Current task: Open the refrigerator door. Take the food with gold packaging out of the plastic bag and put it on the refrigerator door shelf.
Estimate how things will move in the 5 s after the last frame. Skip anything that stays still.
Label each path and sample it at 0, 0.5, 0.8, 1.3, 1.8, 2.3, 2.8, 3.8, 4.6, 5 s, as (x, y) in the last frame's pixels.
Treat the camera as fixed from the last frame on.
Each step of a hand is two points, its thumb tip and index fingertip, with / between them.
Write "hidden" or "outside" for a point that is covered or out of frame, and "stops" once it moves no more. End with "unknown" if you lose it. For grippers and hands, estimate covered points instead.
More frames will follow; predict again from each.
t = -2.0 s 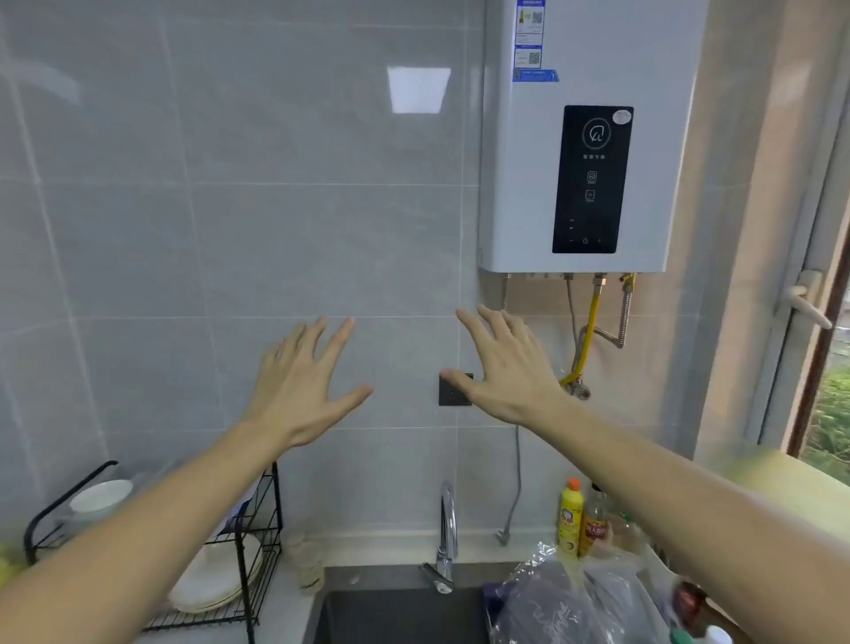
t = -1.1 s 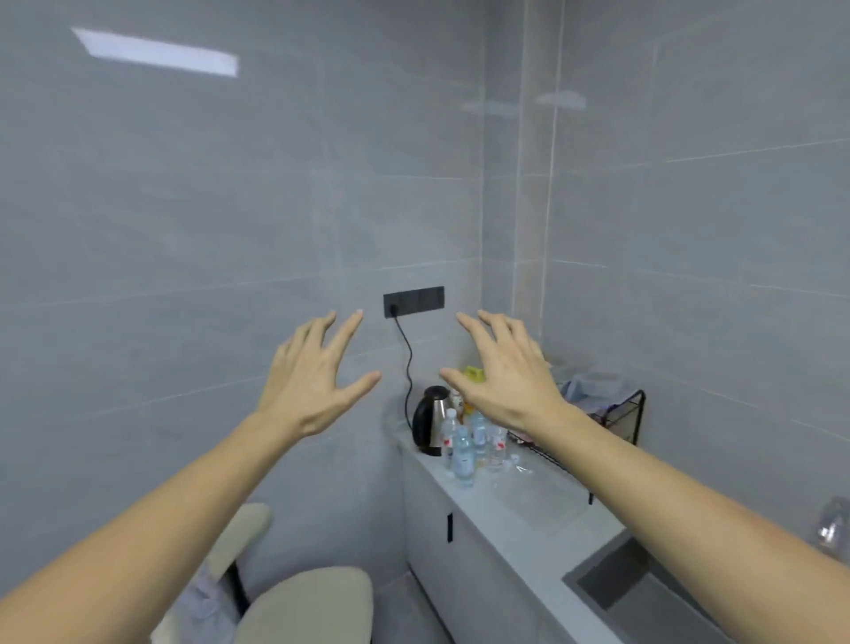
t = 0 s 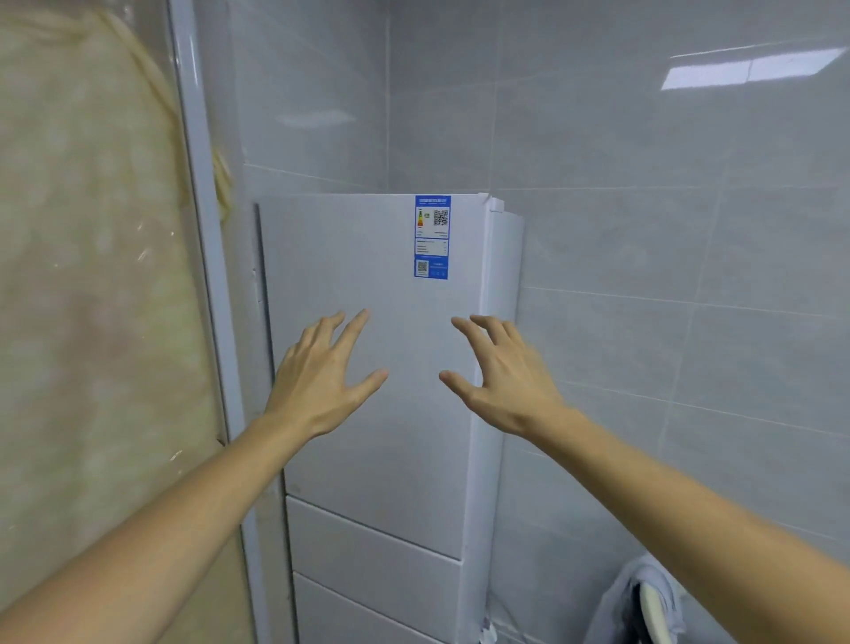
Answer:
white refrigerator door: (379, 369) (379, 369) (379, 369) (379, 334) (385, 348) (343, 365) (322, 436) (551, 471) (562, 459) (562, 459)
left hand: (384, 367)/(361, 307) (288, 360)/(265, 321) (279, 355)/(260, 333) (290, 339)/(273, 327) (288, 339)/(270, 328) (233, 380)/(206, 347) (222, 525)/(174, 420) outside/(668, 558) (382, 529)/(409, 449) (168, 415)/(186, 355)
right hand: (444, 367)/(458, 316) (318, 341)/(319, 306) (292, 326)/(281, 302) (276, 306)/(267, 285) (273, 309)/(269, 293) (196, 334)/(197, 324) (159, 392)/(157, 356) (692, 509)/(721, 396) (458, 428)/(462, 367) (229, 376)/(253, 332)

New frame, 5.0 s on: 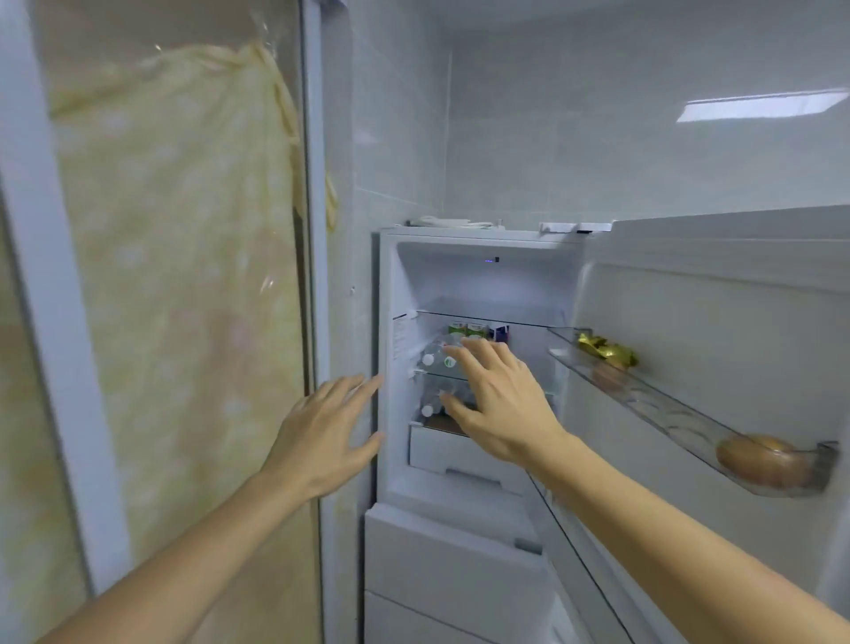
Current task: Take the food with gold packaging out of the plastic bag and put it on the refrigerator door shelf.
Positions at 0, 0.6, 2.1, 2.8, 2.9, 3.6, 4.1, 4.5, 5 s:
left hand: (379, 430)/(377, 372) (18, 553)/outside unknown
right hand: (446, 392)/(449, 350) (122, 470)/(120, 417) unknown

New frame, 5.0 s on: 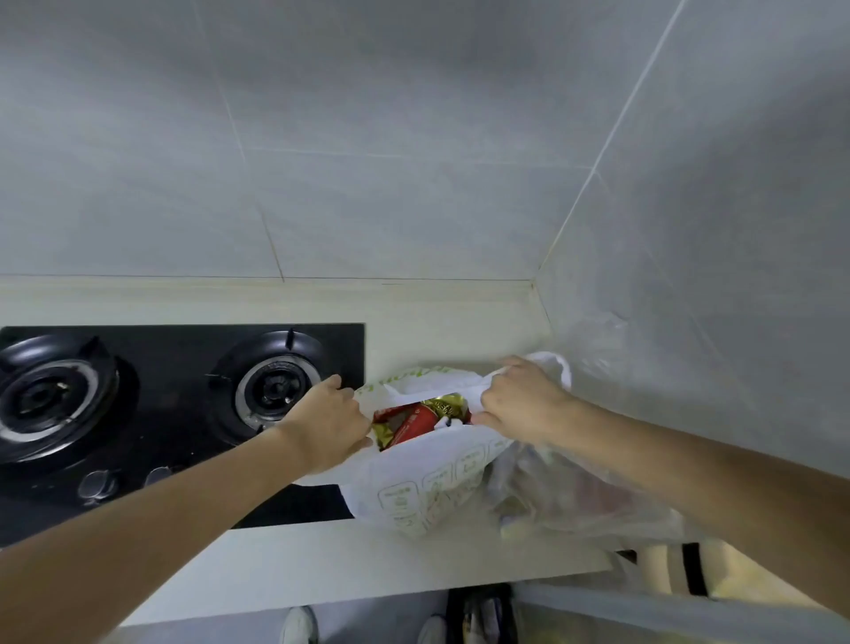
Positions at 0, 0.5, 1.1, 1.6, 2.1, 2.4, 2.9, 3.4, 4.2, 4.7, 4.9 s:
gold-wrapped snack: (381, 434) (381, 434) (381, 434) (381, 434) (381, 434) (381, 434) (381, 434) (381, 434) (381, 434) (406, 410) (419, 397)
left hand: (372, 437)/(344, 428) (389, 462)/(392, 456) (375, 489)/(340, 481) (365, 507)/(371, 435) (414, 465)/(418, 414) (412, 445)/(381, 384) (371, 461)/(373, 386) (383, 482)/(370, 401) (374, 415)/(376, 408) (388, 437)/(397, 415) (390, 435)/(396, 419)
right hand: (479, 411)/(508, 416) (481, 402)/(470, 418) (458, 406)/(488, 410) (483, 481)/(468, 412) (474, 468)/(453, 396) (486, 449)/(469, 381) (488, 446)/(477, 387) (485, 458)/(483, 388) (461, 407)/(448, 383) (452, 406)/(446, 399) (465, 400)/(458, 396)

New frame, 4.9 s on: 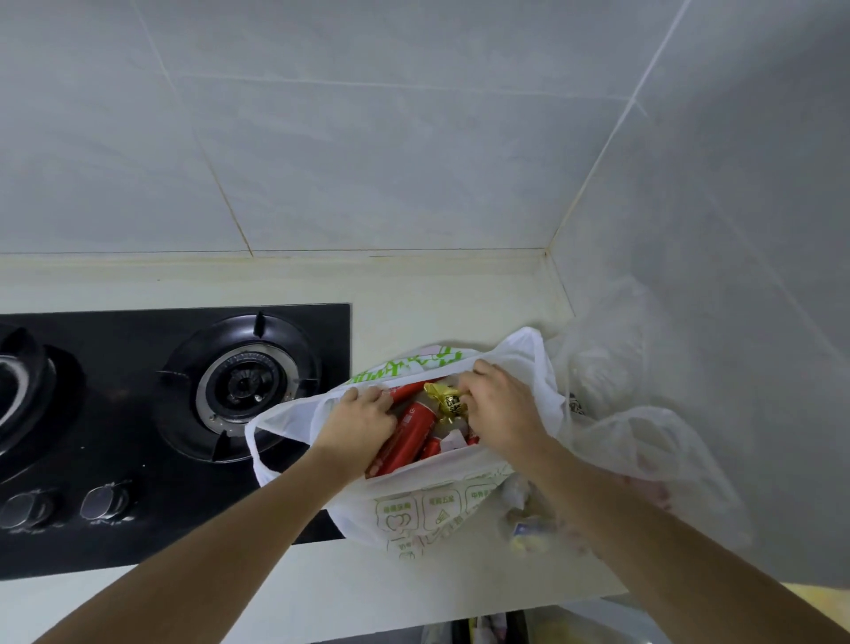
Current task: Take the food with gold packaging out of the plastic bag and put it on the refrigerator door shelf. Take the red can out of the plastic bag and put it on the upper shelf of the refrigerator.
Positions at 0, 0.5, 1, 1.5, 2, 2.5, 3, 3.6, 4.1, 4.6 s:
gold-wrapped snack: (412, 400) (469, 351) hidden hidden hidden hidden hidden hidden hidden hidden
gold-wrapped snack: (448, 401) (556, 373) hidden hidden hidden hidden hidden hidden hidden hidden
left hand: (379, 438)/(387, 418) (492, 309)/(500, 320) unknown
right hand: (469, 395)/(461, 391) (589, 352)/(592, 349) unknown

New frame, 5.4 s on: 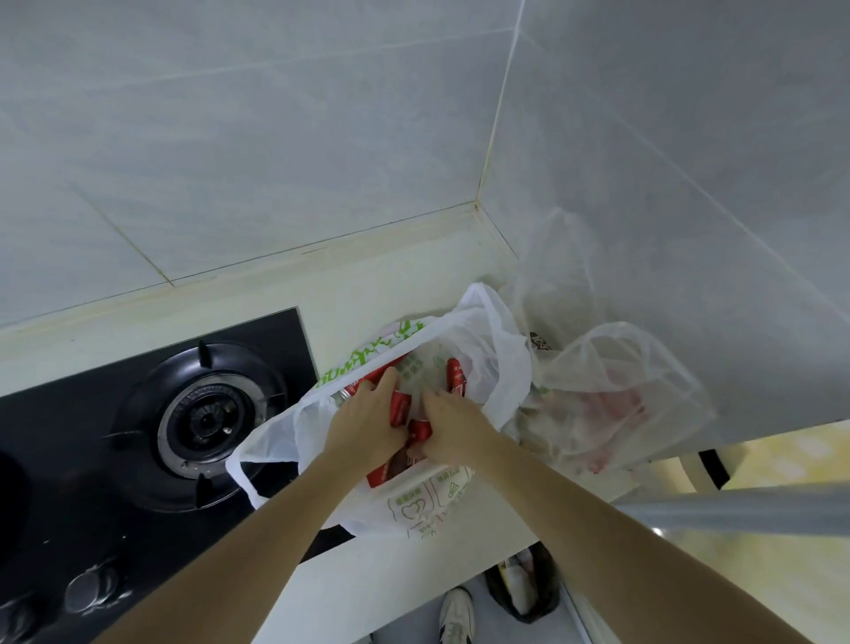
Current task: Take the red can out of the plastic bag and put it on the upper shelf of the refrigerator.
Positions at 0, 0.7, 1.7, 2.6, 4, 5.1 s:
red soda can: (390, 432) (394, 413) hidden hidden hidden hidden
red soda can: (420, 433) (440, 418) hidden hidden hidden hidden
right hand: (412, 447)/(426, 417) (429, 438)/(437, 395) unknown

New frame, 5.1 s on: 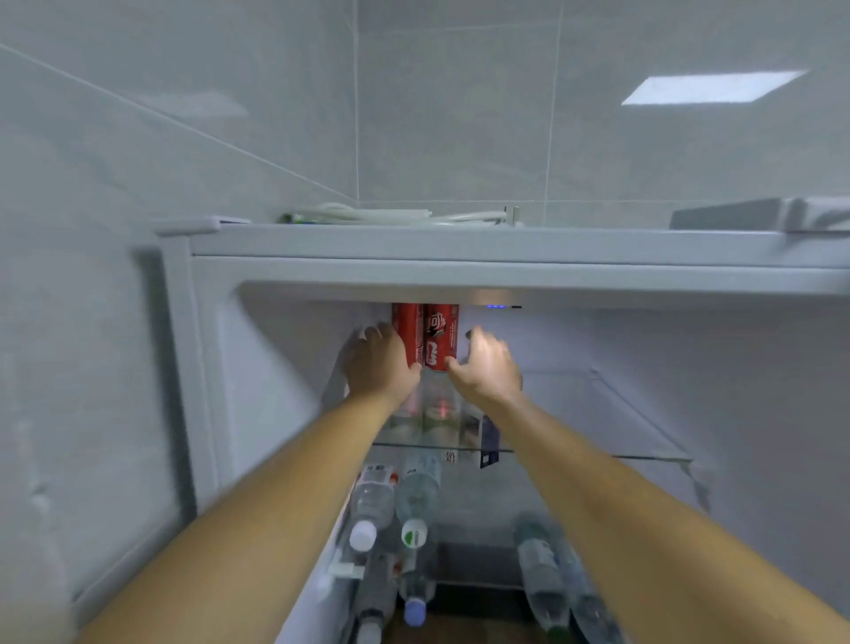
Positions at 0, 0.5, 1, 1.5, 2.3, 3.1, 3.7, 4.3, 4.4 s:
left hand: (417, 359)/(384, 338) (382, 508)/(371, 433) unknown
right hand: (446, 354)/(470, 341) (436, 483)/(447, 452) unknown

